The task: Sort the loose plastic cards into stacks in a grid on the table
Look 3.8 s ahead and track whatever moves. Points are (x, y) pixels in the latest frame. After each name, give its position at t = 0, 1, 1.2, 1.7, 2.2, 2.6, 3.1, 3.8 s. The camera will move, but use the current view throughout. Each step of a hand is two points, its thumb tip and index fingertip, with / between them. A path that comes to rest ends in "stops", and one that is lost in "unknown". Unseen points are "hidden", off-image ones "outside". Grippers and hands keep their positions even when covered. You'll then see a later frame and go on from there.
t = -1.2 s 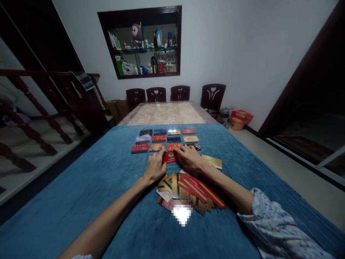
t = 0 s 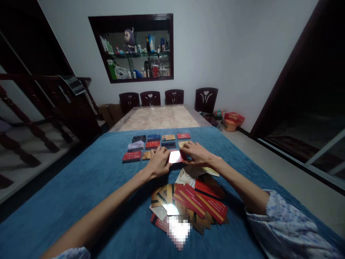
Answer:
small stack of red plastic cards: (176, 157) (186, 135) stops
left hand: (170, 164)/(172, 156) (180, 140)/(180, 137) (180, 139)/(180, 136) (180, 139)/(180, 137) (179, 140)/(179, 138) (179, 140)/(179, 138) (179, 137)/(180, 134) (181, 144)/(184, 145)
right hand: (184, 162)/(180, 153) (192, 140)/(190, 136) (192, 138)/(190, 135) (191, 139)/(188, 136) (191, 139)/(186, 137) (190, 139)/(187, 137) (191, 138)/(187, 130) (197, 140)/(194, 141)

